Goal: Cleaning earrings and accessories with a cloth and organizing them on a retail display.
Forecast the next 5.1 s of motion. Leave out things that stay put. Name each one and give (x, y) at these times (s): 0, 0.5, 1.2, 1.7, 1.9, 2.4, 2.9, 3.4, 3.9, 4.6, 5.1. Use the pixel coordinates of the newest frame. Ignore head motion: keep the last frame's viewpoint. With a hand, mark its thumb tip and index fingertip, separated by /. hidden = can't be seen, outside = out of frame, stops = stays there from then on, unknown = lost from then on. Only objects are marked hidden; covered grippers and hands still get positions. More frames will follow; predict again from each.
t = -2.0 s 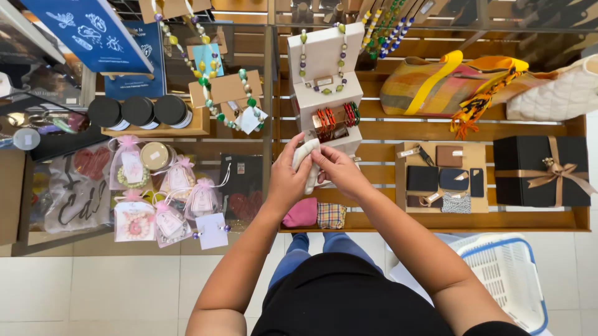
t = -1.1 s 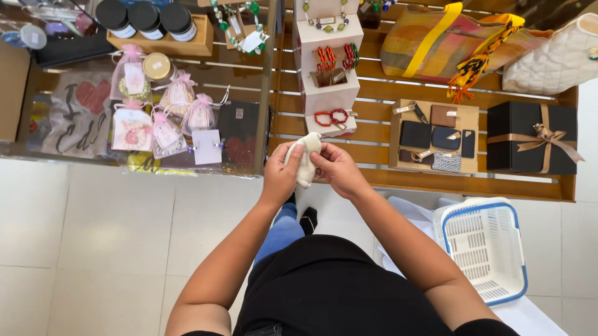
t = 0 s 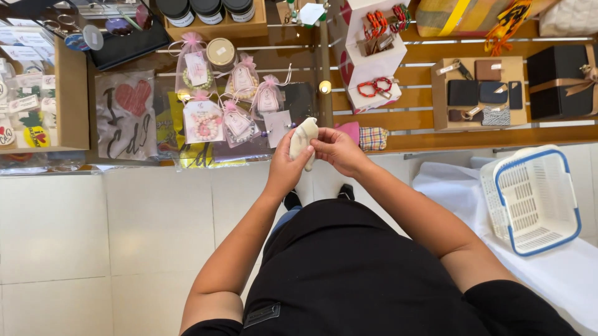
white cleaning cloth: (304, 141) (304, 140) (233, 101) (252, 115) (243, 119) (244, 108) (275, 96) (318, 81) (371, 94) (465, 92) (491, 92)
card of purple bead earrings: (278, 127) (278, 127) (278, 127) (278, 127) (278, 122) (283, 107) (310, 94) (332, 89) (387, 86) (453, 100) (471, 103)
left hand: (315, 148)/(301, 129) (308, 149)/(303, 130) (239, 114)/(227, 95) (261, 126)/(251, 109) (249, 131)/(238, 115) (250, 121)/(241, 103) (281, 110)/(273, 90) (311, 95)/(318, 71) (363, 105)/(380, 87) (455, 99)/(470, 93) (482, 101)/(500, 92)
right hand: (309, 140)/(308, 132) (311, 142)/(313, 130) (350, 96)/(350, 85) (295, 109)/(293, 104) (287, 109)/(289, 104) (298, 99)/(299, 96) (331, 85)/(333, 83) (354, 69)/(348, 70) (407, 68)/(391, 57) (473, 87)/(453, 86) (492, 87)/(473, 89)

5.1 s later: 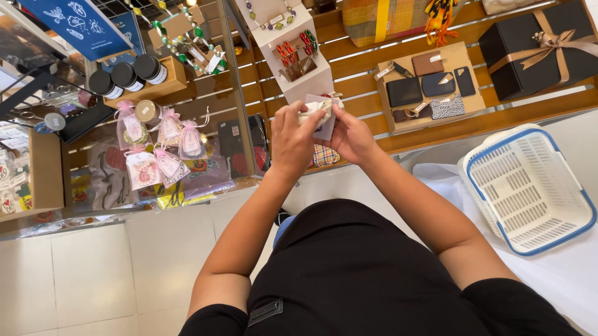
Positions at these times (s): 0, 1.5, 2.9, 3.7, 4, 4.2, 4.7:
white cleaning cloth: (317, 112) (233, 111) (217, 71) (280, 50) (259, 53) (279, 42) (269, 44)
card of purple bead earrings: (321, 121) (238, 79) (198, 60) (270, 31) (280, 44) (275, 52) (262, 53)
left hand: (312, 122)/(325, 110) (228, 124)/(232, 106) (224, 73)/(225, 73) (294, 70)/(293, 58) (266, 69)/(260, 39) (269, 66)/(275, 37) (259, 69)/(266, 41)
right hand: (338, 102)/(321, 107) (284, 71)/(277, 71) (261, 73)/(263, 54) (309, 68)/(299, 56) (314, 59)/(304, 54) (306, 59)/(294, 57) (302, 59)/(288, 61)

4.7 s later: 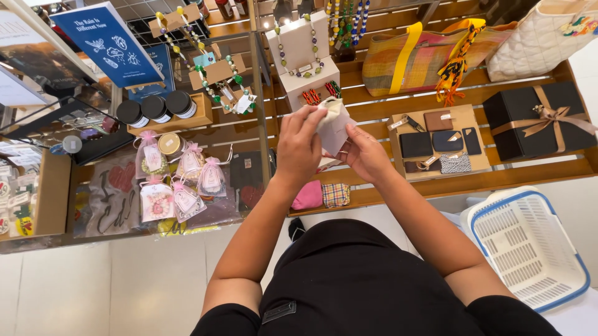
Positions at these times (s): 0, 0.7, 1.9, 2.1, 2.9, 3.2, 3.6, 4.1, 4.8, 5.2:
white cleaning cloth: (329, 112) (309, 149) (246, 183) stops
card of purple bead earrings: (335, 132) (322, 123) (270, 149) (274, 151) (317, 142) (339, 146) (357, 143) (340, 126) (325, 114) (318, 83)
left hand: (313, 131)/(327, 111) (298, 160)/(313, 152) (265, 168)/(261, 161) (278, 171)/(271, 162) (312, 154)/(312, 152) (328, 153)/(326, 154) (342, 152)/(342, 152) (328, 133)/(327, 133) (311, 118)/(312, 116) (307, 88)/(308, 86)
right hand: (352, 123)/(337, 124) (340, 121)/(328, 117) (285, 149)/(278, 145) (285, 159)/(278, 156) (332, 157)/(322, 145) (375, 150)/(371, 143) (379, 145)/(376, 135) (350, 128)/(348, 125) (335, 120)/(336, 116) (327, 88)/(331, 84)

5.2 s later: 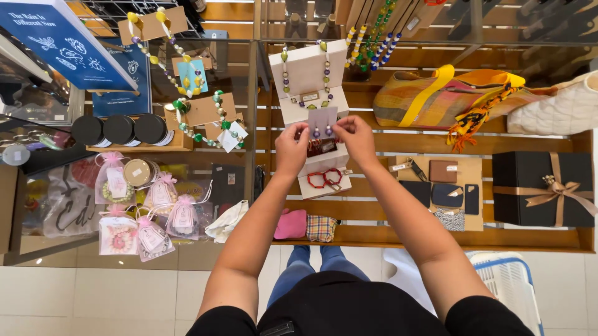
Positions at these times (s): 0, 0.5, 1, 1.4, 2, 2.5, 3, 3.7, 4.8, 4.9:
card of purple bead earrings: (322, 123) (314, 83) (312, 83) (311, 83) (312, 84) (313, 86) (311, 85) (309, 91) stops
left hand: (308, 131)/(309, 128) (301, 88)/(303, 85) (298, 86)/(300, 83) (299, 87)/(299, 87) (299, 88)/(298, 90) (299, 91)/(300, 92) (298, 98)/(299, 96) (307, 168)/(310, 165) (274, 220)/(268, 201) (274, 224)/(267, 204)
right hand: (333, 128)/(338, 123) (325, 85)/(325, 81) (323, 85)/(322, 82) (322, 86)/(322, 83) (326, 93)/(324, 91) (326, 95)/(321, 92) (327, 94)/(321, 94) (330, 97)/(323, 91) (322, 198)/(319, 190) (322, 200)/(319, 191)

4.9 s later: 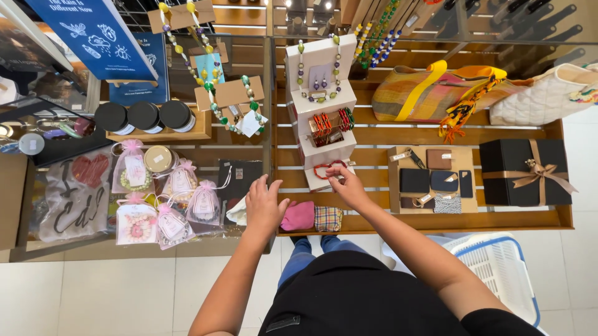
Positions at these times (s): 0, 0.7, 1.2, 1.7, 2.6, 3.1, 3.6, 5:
white cleaning cloth: (237, 213) (245, 192) (274, 207) (341, 213) (322, 226) (317, 224) (315, 181) hidden
holder with red and green bracelets: (331, 124) (331, 124) (331, 124) (331, 124) (331, 124) (331, 124) (331, 124) (299, 105)
left hand: (287, 201)/(280, 182) (270, 205)/(245, 188) (280, 229)/(282, 212) (357, 232)/(350, 213) (322, 241)/(320, 225) (318, 237)/(318, 220) (316, 194)/(321, 169) (278, 109)/(275, 111)
right hand: (330, 180)/(327, 171) (356, 201)/(352, 189) (370, 227)/(364, 215) (378, 225)/(369, 216) (328, 231)/(330, 220) (324, 227)/(326, 221) (366, 156)/(362, 151) (327, 94)/(322, 95)

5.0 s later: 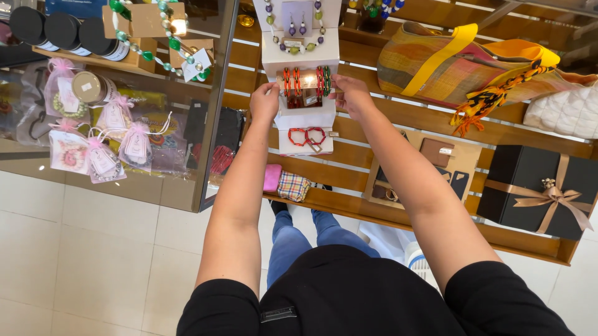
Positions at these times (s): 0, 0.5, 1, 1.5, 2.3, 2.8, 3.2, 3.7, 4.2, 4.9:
white cleaning cloth: hidden hidden hidden hidden hidden (318, 201) (281, 209) (272, 204) (276, 203) hidden
holder with red and green bracelets: (306, 84) (306, 91) (327, 142) (345, 186) (353, 191) (351, 196) stops
plaid coin pouch: (293, 187) (293, 187) (293, 187) (293, 187) (293, 187) (293, 187) (293, 187) (303, 195) (304, 202) (303, 229)
left hand: (278, 86)/(277, 86) (279, 95)/(280, 96) (301, 145)/(303, 145) (320, 184)/(321, 182) (330, 191)/(328, 188) (319, 198)/(322, 192) (282, 211)/(275, 200) (271, 207)/(268, 198) (273, 206)/(269, 198) (291, 213)/(292, 200)
right hand: (339, 78)/(335, 76) (338, 89)/(335, 88) (362, 149)/(357, 144) (373, 203)/(371, 196) (376, 209)/(376, 203) (368, 217)/(369, 208) (318, 223)/(320, 216) (308, 202)/(309, 195) (309, 209)/(308, 203) (308, 244)/(306, 234)

